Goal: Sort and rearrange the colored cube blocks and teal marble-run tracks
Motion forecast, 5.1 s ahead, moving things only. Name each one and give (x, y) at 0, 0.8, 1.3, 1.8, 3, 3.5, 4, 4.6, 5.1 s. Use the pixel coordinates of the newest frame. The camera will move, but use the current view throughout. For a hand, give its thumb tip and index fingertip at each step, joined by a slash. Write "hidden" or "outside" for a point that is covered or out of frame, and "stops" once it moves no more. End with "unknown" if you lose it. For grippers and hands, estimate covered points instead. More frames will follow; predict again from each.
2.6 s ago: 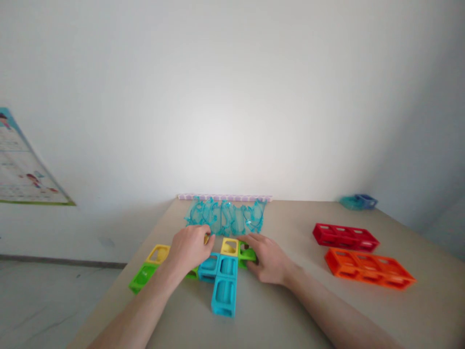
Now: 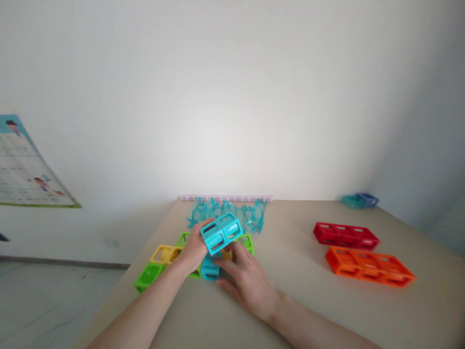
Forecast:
teal two-cube block: (222, 234) (223, 236) (218, 236) (219, 243) (228, 236) stops
teal cube block: (211, 269) (233, 273) (261, 245) (260, 247) (257, 240) (257, 243) stops
left hand: (223, 231)/(219, 224) (226, 235)/(221, 235) (218, 226)/(218, 231) (219, 232)/(218, 245) (227, 239)/(226, 228) (230, 239)/(221, 231) (229, 247)/(225, 223) (231, 250)/(223, 226) (230, 249)/(225, 219)
right hand: (221, 283)/(213, 263) (239, 280)/(245, 275) (261, 255)/(270, 239) (263, 260)/(259, 245) (252, 242)/(261, 222) (245, 252)/(254, 228) (248, 254)/(258, 227) stops

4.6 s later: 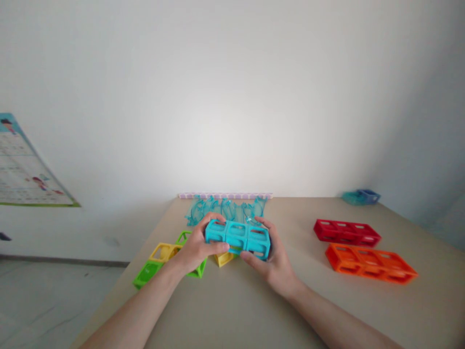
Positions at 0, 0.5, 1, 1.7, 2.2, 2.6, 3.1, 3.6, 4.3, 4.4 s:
teal two-cube block: (227, 235) (226, 234) (227, 237) (227, 238) (224, 233) (223, 252) (223, 247) (319, 303) (378, 291) (378, 291)
teal cube block: (258, 241) (259, 242) (260, 243) (261, 244) (254, 229) (244, 255) (246, 248) (343, 299) (420, 304) (435, 306)
left hand: (229, 248)/(222, 224) (229, 247)/(223, 217) (229, 254)/(224, 225) (230, 256)/(225, 226) (232, 247)/(224, 225) (237, 270)/(233, 240) (237, 271)/(228, 233) (219, 244)/(223, 232) stops
right hand: (244, 252)/(257, 220) (245, 254)/(256, 223) (248, 253)/(256, 224) (248, 253)/(256, 228) (253, 245)/(256, 219) (247, 258)/(233, 233) (248, 255)/(237, 231) (332, 297)/(308, 271) (367, 270)/(355, 243) (350, 255)/(343, 235)

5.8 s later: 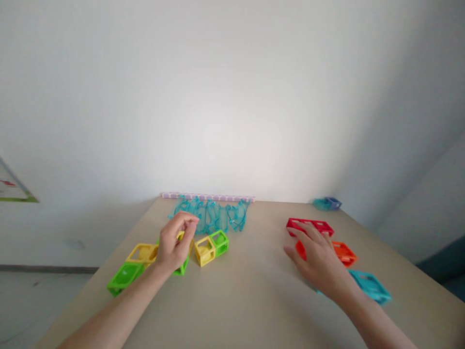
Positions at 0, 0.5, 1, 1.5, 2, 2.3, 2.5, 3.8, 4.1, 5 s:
green cube block: (219, 243) (217, 240) (219, 243) (222, 245) (223, 245) (223, 247) (227, 244) (192, 238) (195, 239) (177, 221)
green cube block: (126, 278) (126, 278) (132, 278) (139, 282) (141, 288) (141, 288) (141, 288) (150, 289) (142, 313) (209, 233)
green cube block: (181, 267) (181, 267) (179, 259) (185, 259) (192, 257) stops
yellow cube block: (204, 251) (203, 247) (204, 244) (205, 244) stops
yellow cube block: (182, 238) (185, 240) (187, 241) (190, 239) hidden hidden hidden hidden hidden (192, 236)
yellow two-cube block: (145, 255) (145, 255) (153, 258) (160, 261) (164, 264) stops
left hand: (194, 226)/(197, 223) (194, 219)/(195, 225) (177, 240)/(180, 235) (185, 243)/(191, 236) (194, 258)/(212, 245) (195, 256)/(213, 245) (194, 257)/(212, 246) (195, 249)/(199, 238) (198, 252)/(198, 241) (188, 236)/(191, 221)
right hand: (288, 244)/(288, 229) (212, 258)/(204, 241) (214, 251)/(206, 238) (222, 254)/(215, 228) (216, 249)/(214, 235) (216, 246)/(218, 240) (221, 238)/(224, 236) (153, 311)/(156, 293) (159, 322)/(152, 314) (210, 240)/(215, 234)

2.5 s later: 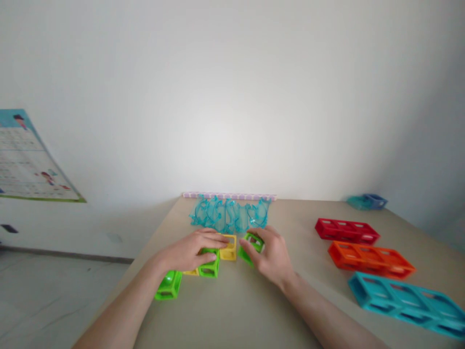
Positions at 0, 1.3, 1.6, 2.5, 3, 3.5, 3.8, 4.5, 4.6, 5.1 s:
green cube block: (251, 248) (215, 240) (217, 241) (200, 223) (197, 230) (200, 227) (193, 218) (198, 220) (200, 222) (210, 236)
green cube block: (169, 285) (176, 286) (170, 309) (230, 235) (235, 237) (228, 236) (221, 233) (227, 241) (233, 242) (232, 248)
left hand: (216, 258)/(233, 247) (217, 251)/(220, 239) (220, 254)/(219, 241) (210, 237)/(212, 222) (206, 247)/(207, 223) (210, 243)/(212, 225) (203, 226)/(205, 217) (208, 232)/(205, 217) (210, 236)/(206, 219) (212, 254)/(212, 232)
right hand: (243, 240)/(246, 237) (180, 308)/(181, 291) (185, 320)/(179, 311) (231, 242)/(236, 236) (229, 240)/(236, 220) (227, 242)/(234, 217) (225, 247)/(227, 220) (220, 248)/(228, 225) (221, 247)/(229, 225) (216, 257)/(222, 232)

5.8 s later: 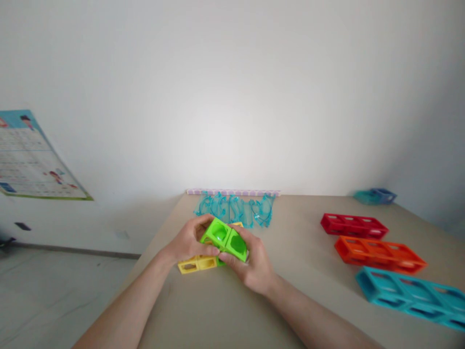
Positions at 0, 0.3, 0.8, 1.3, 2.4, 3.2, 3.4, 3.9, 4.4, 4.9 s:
green cube block: (217, 235) (217, 235) (216, 233) (207, 219) (208, 223) (205, 218) (207, 223) (212, 228) (213, 231) (215, 232)
green cube block: (237, 246) (236, 247) (236, 245) (226, 228) (225, 234) (216, 233) (210, 243) (207, 250) (208, 254) (213, 255)
green cube block: (221, 263) (221, 263) (221, 263) (221, 263) (222, 254) (261, 245) (251, 222) (238, 228) (231, 232) (231, 231)
left hand: (219, 254)/(218, 232) (219, 254)/(217, 233) (219, 250)/(219, 227) (213, 218)/(217, 215) (214, 223)/(215, 220) (205, 219)/(217, 213) (206, 226)/(218, 212) (211, 232)/(221, 219) (214, 237)/(223, 220) (218, 238)/(224, 220)
right hand: (222, 255)/(224, 231) (221, 256)/(222, 234) (226, 251)/(228, 224) (220, 258)/(220, 252) (221, 264)/(223, 265) (256, 227)/(252, 235) (251, 219)/(247, 222) (241, 226)/(236, 231) (237, 231)/(234, 235) (227, 236)/(231, 229)

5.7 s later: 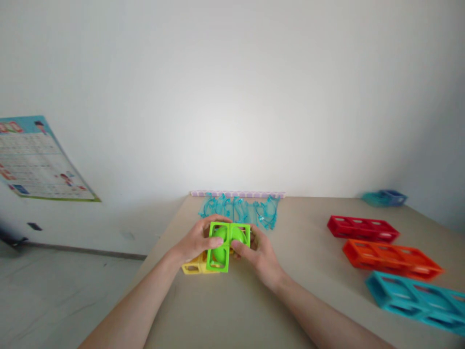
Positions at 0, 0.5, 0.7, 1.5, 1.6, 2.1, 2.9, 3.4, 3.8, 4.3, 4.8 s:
green cube block: (219, 235) (205, 213) (207, 211) (212, 218) (213, 219) (215, 220) (211, 214) (202, 206) (204, 211) (208, 218) (212, 222)
green cube block: (218, 258) (207, 234) (208, 230) (211, 241) (213, 242) (214, 242) (208, 231) (207, 222) (218, 227) (226, 227) (231, 229)
green cube block: (240, 236) (223, 208) (223, 206) (230, 218) (232, 218) (234, 220) (226, 211) (214, 198) (220, 201) (218, 201) (221, 204)
green cube block: (211, 254) (211, 254) (216, 252) (230, 245) (230, 246) (231, 244) (230, 243) (237, 226) (245, 217) (247, 215) (251, 211)
yellow cube block: (245, 241) (245, 241) (240, 242) (255, 287) stops
yellow cube block: (230, 245) (230, 245) (229, 242) (240, 265) stops
left hand: (223, 242)/(229, 224) (207, 216)/(214, 209) (207, 213)/(211, 206) (213, 221)/(220, 216) (216, 222)/(223, 216) (218, 222)/(226, 218) (210, 213)/(218, 213) (202, 207)/(206, 204) (214, 217)/(202, 204) (218, 225)/(206, 219) (221, 225)/(212, 228)
right hand: (231, 242)/(237, 233) (243, 235)/(238, 234) (234, 247)/(226, 236) (239, 241)/(240, 244) (235, 245)/(237, 254) (233, 247)/(233, 253) (235, 246)/(236, 245) (242, 236)/(247, 239) (249, 228)/(254, 229) (250, 227)/(254, 227) (254, 222)/(259, 227)

